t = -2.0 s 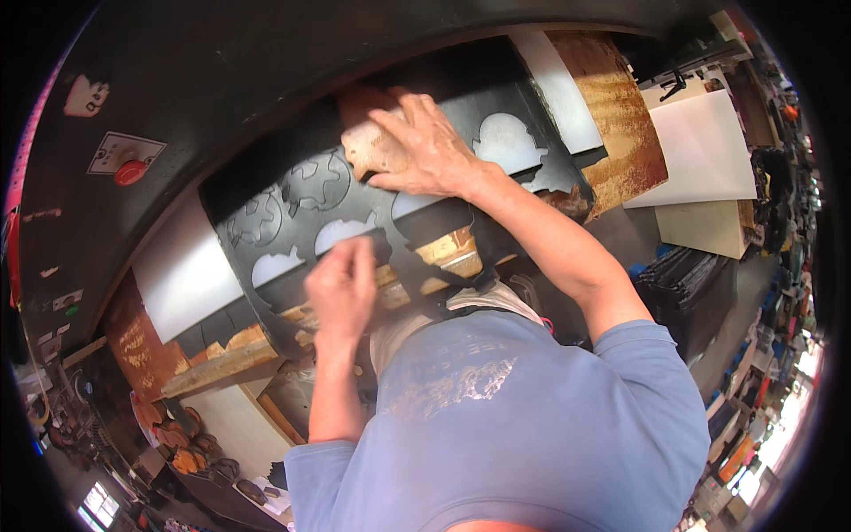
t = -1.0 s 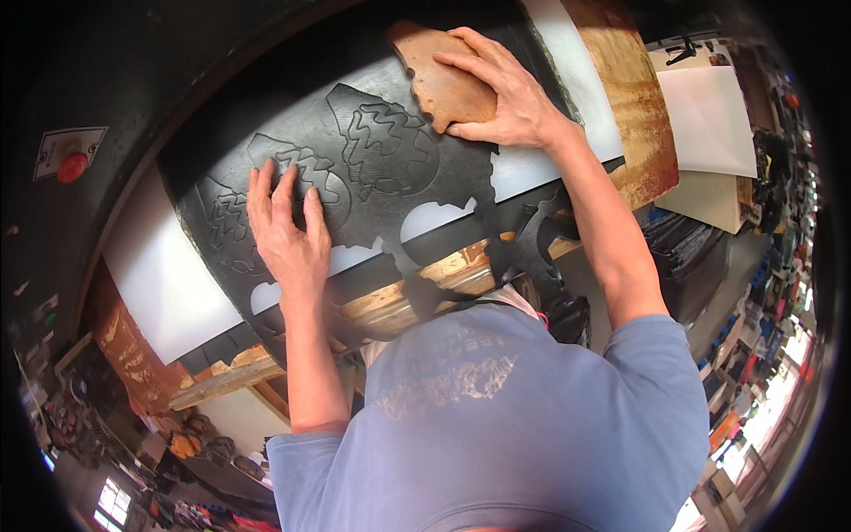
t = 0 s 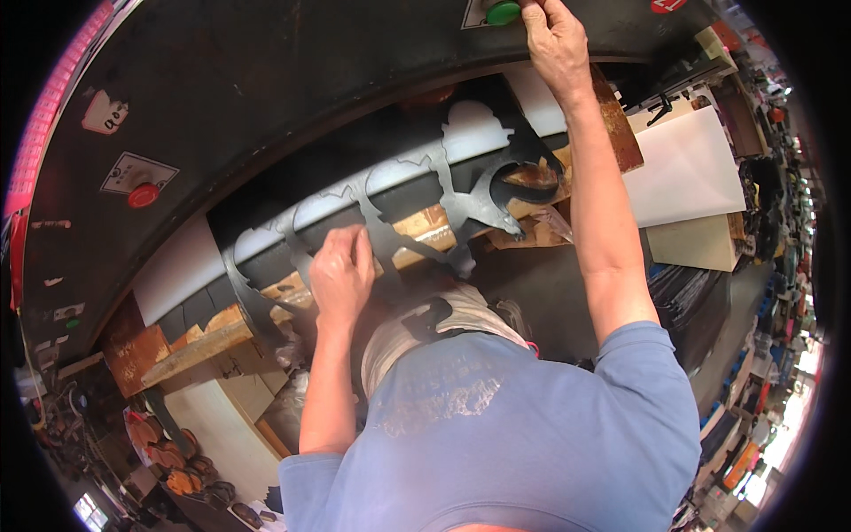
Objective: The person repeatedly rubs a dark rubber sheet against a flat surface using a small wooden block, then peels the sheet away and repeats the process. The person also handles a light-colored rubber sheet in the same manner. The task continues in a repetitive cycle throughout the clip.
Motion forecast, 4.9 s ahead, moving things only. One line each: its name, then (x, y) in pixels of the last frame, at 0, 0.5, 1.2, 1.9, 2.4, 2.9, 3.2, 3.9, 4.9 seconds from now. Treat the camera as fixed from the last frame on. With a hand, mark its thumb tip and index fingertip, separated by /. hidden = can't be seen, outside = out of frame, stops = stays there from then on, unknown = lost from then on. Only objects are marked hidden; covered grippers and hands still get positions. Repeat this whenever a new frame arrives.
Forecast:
wooden die block: (425, 96) hidden hidden (445, 156) (420, 178) (500, 138) (483, 136) (482, 146) (480, 139)
large black rubber sheet: (366, 186) (370, 205) (367, 205) (379, 241) (371, 240) (404, 242) (405, 247) (405, 247) (398, 245)
wooden sliding tray with white cutting board: (372, 213) (382, 217) (379, 210) (394, 255) (375, 253) (409, 260) (409, 260) (409, 260) (402, 263)
left hand: (362, 233)/(361, 231) (361, 220)/(355, 223) (356, 212)/(347, 217) (392, 319)/(384, 317) (393, 334)/(390, 349) (319, 255)/(313, 246) (312, 258)/(310, 252) (302, 260)/(302, 254) (426, 333)/(428, 328)
right hand: (513, 14)/(516, 1) (543, 85)/(540, 90) (491, 153)/(497, 159) (464, 192)/(481, 137) (421, 213)/(434, 159) (526, 161)/(485, 110) (519, 150)/(498, 117) (486, 180)/(490, 121) (485, 174)/(502, 137)

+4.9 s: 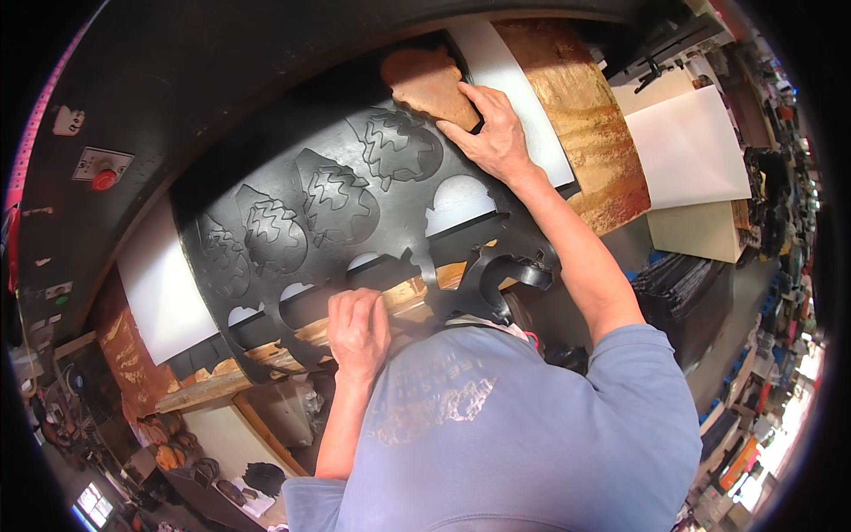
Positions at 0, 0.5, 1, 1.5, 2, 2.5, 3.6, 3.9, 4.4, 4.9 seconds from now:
wooden die block: (428, 85) hidden hidden hidden (420, 84) (416, 80) (489, 117) stops
large black rubber sheet: (348, 206) (352, 224) (351, 235) (345, 233) (327, 217) (312, 209) (292, 218) (297, 223) (292, 225) (281, 220)
wooden sliding tray with white cutting board: (359, 226) (358, 245) (357, 243) (352, 237) (322, 236) (318, 230) stops
left hand: (378, 300)/(375, 294) (372, 283)/(368, 283) (387, 272)/(376, 276) (397, 278)/(383, 285) (401, 296)/(389, 303) (216, 261)/(199, 258) (190, 217)/(198, 204) (193, 215)/(202, 203) (190, 214)/(197, 203) (172, 229)/(169, 221)
right hand: (442, 126)/(461, 85) (426, 45)/(428, 43) (497, 199)/(503, 200) (494, 200)/(496, 197) (444, 104)/(456, 67) (425, 102)/(421, 52) (210, 221)/(211, 183) (216, 228)/(212, 188) (216, 223)/(210, 214) (211, 183)/(224, 175)

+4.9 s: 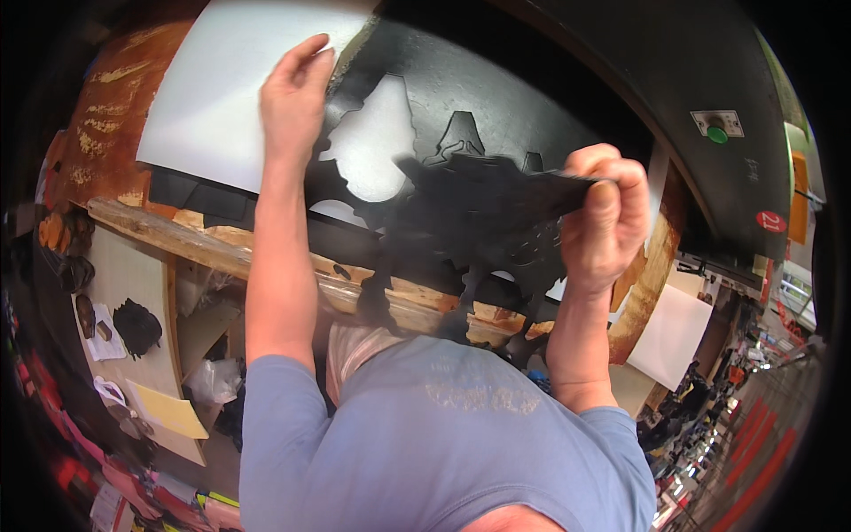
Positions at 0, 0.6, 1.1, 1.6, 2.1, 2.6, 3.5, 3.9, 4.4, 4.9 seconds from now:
large black rubber sheet: (465, 186) (473, 196) (485, 191) (492, 188) (492, 188) (497, 190) (510, 190) (510, 190) (510, 190) (502, 185)
black rubber sole cutouts: (485, 202) (461, 168) (463, 169) (478, 236) (524, 199) (524, 198) (596, 285) (578, 213) (576, 206) (581, 212)
left hand: (331, 55)/(327, 41) (431, 115)/(412, 99) (460, 130)/(454, 96) (429, 104)/(428, 95) (490, 157)/(464, 148) (502, 153)/(497, 146) (488, 173)/(480, 159) (549, 179)/(540, 180) (554, 179)/(554, 180) (558, 170)/(553, 173)
right hand: (597, 187)/(588, 179) (467, 126)/(471, 113) (469, 127)/(475, 104) (508, 234)/(519, 217) (529, 177)/(543, 162) (526, 179)/(545, 158) (619, 282)/(633, 264) (579, 194)/(593, 177) (575, 191)/(593, 171) (571, 201)/(586, 174)

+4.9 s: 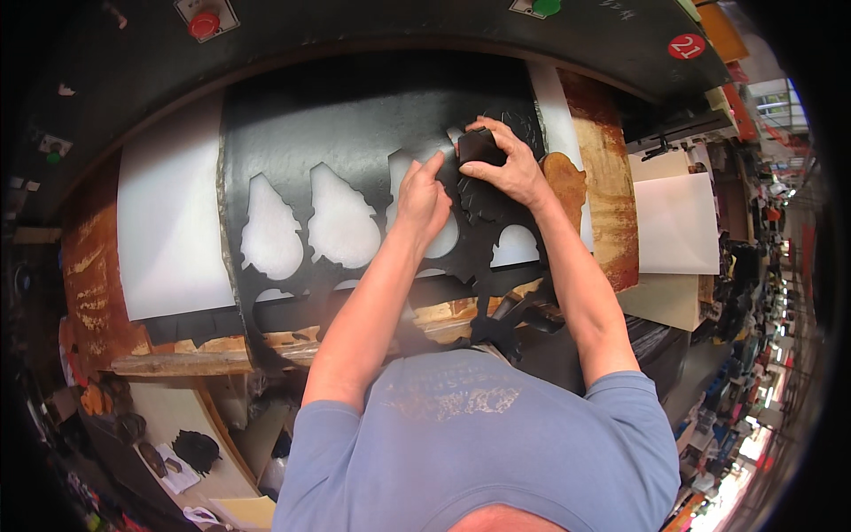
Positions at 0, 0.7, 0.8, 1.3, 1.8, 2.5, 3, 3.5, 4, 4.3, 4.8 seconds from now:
wooden die block: (565, 185) (565, 185) (565, 185) (565, 185) (565, 185) (556, 187) (594, 218) stops
large black rubber sheet: (386, 199) (389, 218) stops
black rubber sole cutouts: (487, 173) (529, 221) (516, 212) (501, 165) (379, 109) (456, 176) (502, 224) (566, 147) (513, 134) stops
left hand: (437, 152)/(435, 158) (457, 202)/(446, 171) (486, 219)/(480, 179) (478, 203)/(479, 195) (367, 149)/(369, 142) (415, 184)/(423, 171) (470, 191)/(492, 191) (486, 174)/(481, 182) (484, 164)/(485, 162) (485, 154)/(504, 154) (497, 136)/(503, 143)
right hand: (465, 171)/(468, 137) (530, 218)/(543, 199) (516, 210)/(521, 190) (504, 174)/(510, 154) (504, 158)/(482, 158) (541, 207)/(566, 165) (539, 223)/(536, 190) (570, 165)/(577, 150) (523, 157)/(535, 131) (510, 157)/(527, 132) (509, 155)/(526, 131)

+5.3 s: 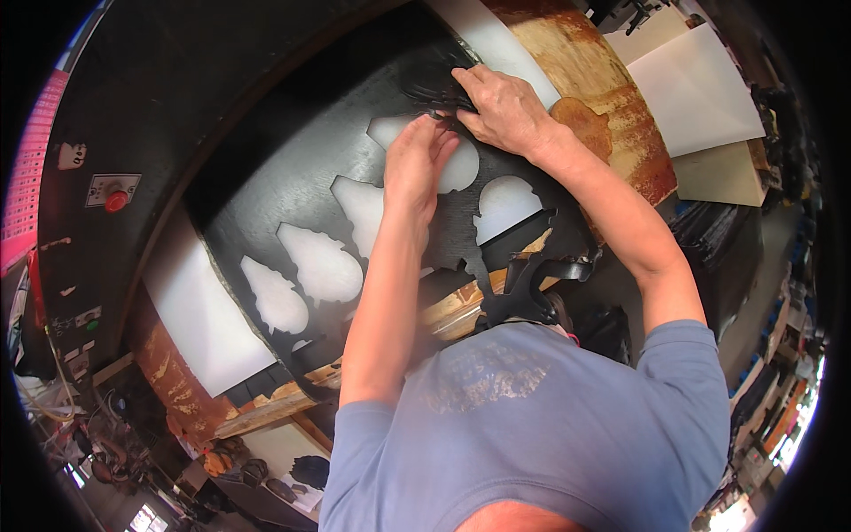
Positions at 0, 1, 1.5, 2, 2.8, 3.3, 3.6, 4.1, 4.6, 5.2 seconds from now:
large black rubber sheet: (366, 199) (359, 196) (366, 194) (364, 195) (367, 202) (366, 193) (377, 192) (387, 186) (367, 202) (339, 240)
black rubber sole cutouts: (439, 86) (498, 42) (498, 49) (503, 47) (497, 27) (420, 86) (423, 95) (348, 148) (325, 194) (396, 220)
left hand: (430, 116)/(445, 112) (423, 130)/(399, 102) (452, 92)/(438, 61) (450, 91)/(441, 64) (455, 83)/(440, 62) (429, 79)/(430, 72) (420, 82)/(421, 66) (337, 153)/(347, 146) (324, 203)/(330, 182) (389, 238)/(367, 210)
right hand: (463, 111)/(459, 74) (503, 38)/(497, 39) (484, 56)/(488, 49) (501, 61)/(503, 61) (490, 31)/(491, 20) (454, 124)/(442, 85) (463, 73)/(460, 91) (483, 92)/(484, 114) (471, 113)/(478, 52) (418, 218)/(397, 192)

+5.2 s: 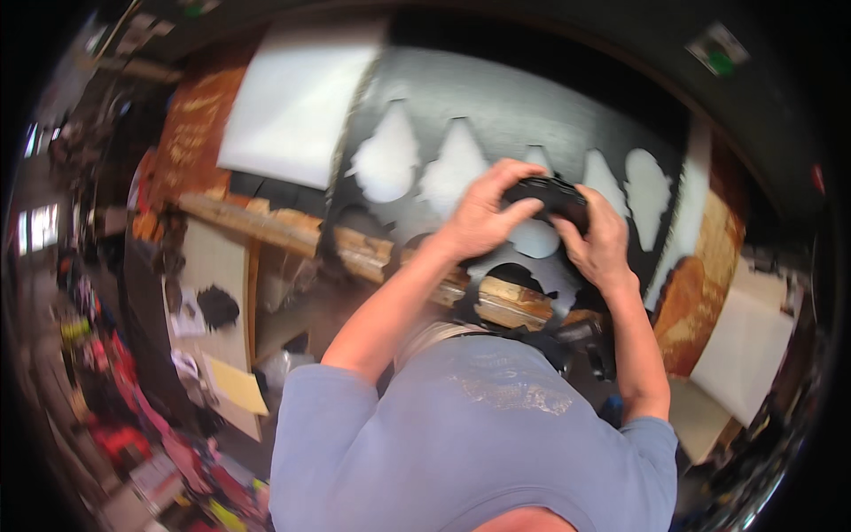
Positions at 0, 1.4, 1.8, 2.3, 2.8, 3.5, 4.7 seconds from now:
wooden die block: (681, 299) hidden hidden hidden hidden (688, 276) (396, 97)
large black rubber sheet: (499, 173) (499, 173) (499, 173) (499, 173) (499, 173) (507, 186) (465, 151)
black rubber sole cutouts: (545, 199) (227, 301) (231, 300) (234, 297) (215, 305) stops
left hand: (535, 205)/(543, 171) (219, 314)/(220, 312) (228, 330)/(232, 325) (219, 316)/(224, 304) (218, 215)/(228, 198) (477, 241)/(474, 224) (365, 106)/(368, 80)
right hand: (560, 215)/(573, 186) (540, 155)/(542, 144) (547, 154)/(549, 143) (541, 158)/(544, 149) (501, 176)/(501, 167) (672, 269)/(709, 266) (389, 130)/(432, 67)

